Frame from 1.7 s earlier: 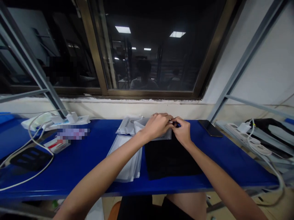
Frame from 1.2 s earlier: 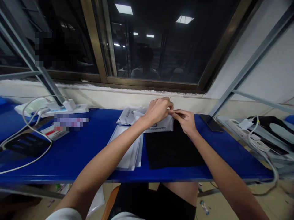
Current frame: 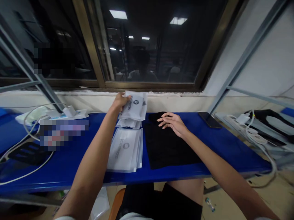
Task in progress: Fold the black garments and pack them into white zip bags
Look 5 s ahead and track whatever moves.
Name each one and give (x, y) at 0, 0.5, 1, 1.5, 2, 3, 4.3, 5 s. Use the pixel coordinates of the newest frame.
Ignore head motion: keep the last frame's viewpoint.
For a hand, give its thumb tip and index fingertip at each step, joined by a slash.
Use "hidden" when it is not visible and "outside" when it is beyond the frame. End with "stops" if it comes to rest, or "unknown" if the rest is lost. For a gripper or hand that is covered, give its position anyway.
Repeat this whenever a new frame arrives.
white ROCKBROS zip bag: (135, 106) (137, 117) (134, 118) (125, 118) stops
black garment: (170, 142) (170, 142) (170, 142) (166, 140) (167, 139) (167, 141) (161, 133) (163, 134)
left hand: (133, 98)/(130, 96) (143, 108)/(137, 104) (142, 108)/(133, 102) (156, 113)/(158, 105) (156, 113)/(159, 112) (161, 132)/(162, 129) (149, 113)/(152, 108) (154, 120)/(156, 119)
right hand: (163, 118)/(163, 118) (172, 113)/(172, 113) (174, 119)/(175, 115) (175, 118)/(176, 116) (175, 115)/(175, 112) (180, 130)/(173, 125) (183, 110)/(185, 107) (177, 119)/(181, 116)

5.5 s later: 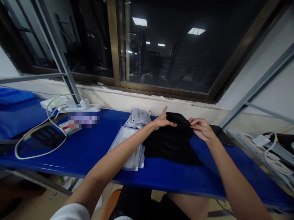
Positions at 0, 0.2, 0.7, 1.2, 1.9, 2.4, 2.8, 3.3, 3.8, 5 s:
black garment: (171, 137) (171, 137) (173, 132) (171, 139) (171, 140) (176, 130) (182, 105) (176, 118) (192, 116) (197, 128)
left hand: (177, 126)/(170, 109) (173, 119)/(172, 118) (177, 117)/(175, 120) (166, 137)/(170, 131) (167, 126)/(173, 128) (158, 110)/(167, 109) (168, 85)/(167, 74) (157, 69)/(151, 71) (157, 77)/(151, 73) (155, 68)/(153, 58)
right hand: (189, 127)/(192, 125) (191, 122)/(189, 115) (184, 122)/(183, 119) (188, 121)/(187, 119) (176, 140)/(172, 117) (205, 118)/(208, 113) (239, 93)/(244, 81) (211, 90)/(216, 90) unknown

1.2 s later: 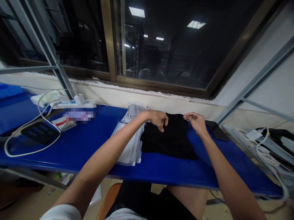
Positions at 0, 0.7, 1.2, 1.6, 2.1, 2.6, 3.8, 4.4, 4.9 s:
black garment: (168, 135) (168, 135) (174, 125) (179, 100) (173, 114) (190, 110) (195, 123) (173, 118) (171, 134)
left hand: (163, 132)/(167, 127) (164, 122)/(170, 123) (156, 106)/(165, 104) (165, 78)/(164, 67) (154, 61)/(148, 64) (153, 70)/(147, 65) (152, 59)/(149, 47) (152, 113)/(157, 102) (159, 121)/(158, 118)
right hand: (185, 117)/(185, 115) (173, 136)/(170, 113) (202, 113)/(205, 109) (236, 88)/(242, 75) (209, 85)/(214, 85) unknown

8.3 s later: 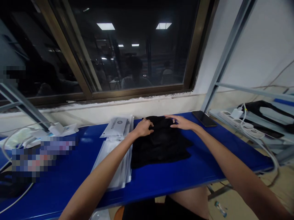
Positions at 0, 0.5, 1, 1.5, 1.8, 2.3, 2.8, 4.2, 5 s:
black garment: (160, 138) (159, 138) (158, 136) (158, 137) (158, 137) (157, 139) (155, 137) (156, 126) (155, 135)
left hand: (152, 129)/(153, 125) (150, 132)/(154, 130) (142, 132)/(147, 126) (144, 143)/(146, 139) (139, 141)/(142, 140) (140, 145)/(137, 151) (135, 149)/(142, 139) (144, 127)/(150, 126) (159, 151)/(158, 152)
right hand: (170, 126)/(165, 118) (180, 124)/(172, 125) (175, 127)/(169, 123) (170, 122)/(170, 121) (168, 124)/(165, 122) (164, 125)/(165, 124) (164, 123)/(166, 125) (168, 124)/(167, 121) (142, 135)/(136, 134)

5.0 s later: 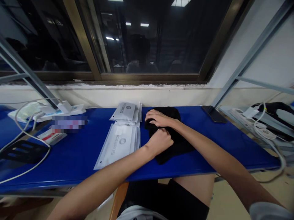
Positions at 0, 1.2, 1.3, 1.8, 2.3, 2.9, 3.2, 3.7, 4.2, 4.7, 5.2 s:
white ROCKBROS zip bag: (119, 145) (119, 145) (119, 145) (119, 145) (115, 149) (136, 128) (162, 107) (156, 116) (163, 118) (170, 122) (155, 105)
black garment: (161, 123) (158, 121) (157, 121) (161, 121) (164, 120) (175, 111) (178, 106) (172, 117) (168, 118) (169, 123) (157, 107)
left hand: (167, 139)/(164, 139) (155, 108)/(156, 107) (158, 113)/(160, 109) (162, 114)/(161, 109) (125, 142)/(125, 137) (132, 142)/(134, 125) (156, 117)/(162, 108) (161, 128)/(169, 110) (162, 112)/(159, 106) (173, 127)/(169, 119) (154, 108)/(152, 104)
right hand: (150, 122)/(144, 121) (166, 115)/(170, 117) (164, 121)/(165, 117) (162, 119)/(162, 112) (164, 114)/(162, 112) (178, 110)/(174, 107) (178, 107)/(180, 101) (167, 116)/(167, 114) (170, 114)/(172, 110) (168, 117)/(168, 111) (171, 109)/(170, 108)

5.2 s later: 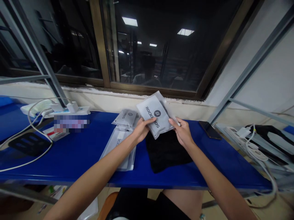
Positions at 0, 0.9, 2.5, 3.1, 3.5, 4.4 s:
white ROCKBROS zip bag: (156, 114) (153, 123) (131, 118) (127, 118) (124, 117) (124, 117)
black garment: (157, 116) (154, 124) hidden hidden hidden hidden
black garment: (167, 149) (167, 149) (167, 149) (167, 147) (173, 147) (169, 140)
left hand: (154, 117)/(153, 113) (162, 125)/(164, 125) (138, 115)/(134, 110) (143, 112)/(139, 107) (162, 118)/(158, 117) (160, 114)/(158, 122)
right hand: (170, 119)/(168, 119) (168, 125)/(162, 126) (173, 116)/(173, 118) (169, 126)/(171, 122) (174, 125)/(175, 120) (177, 124)/(178, 122)

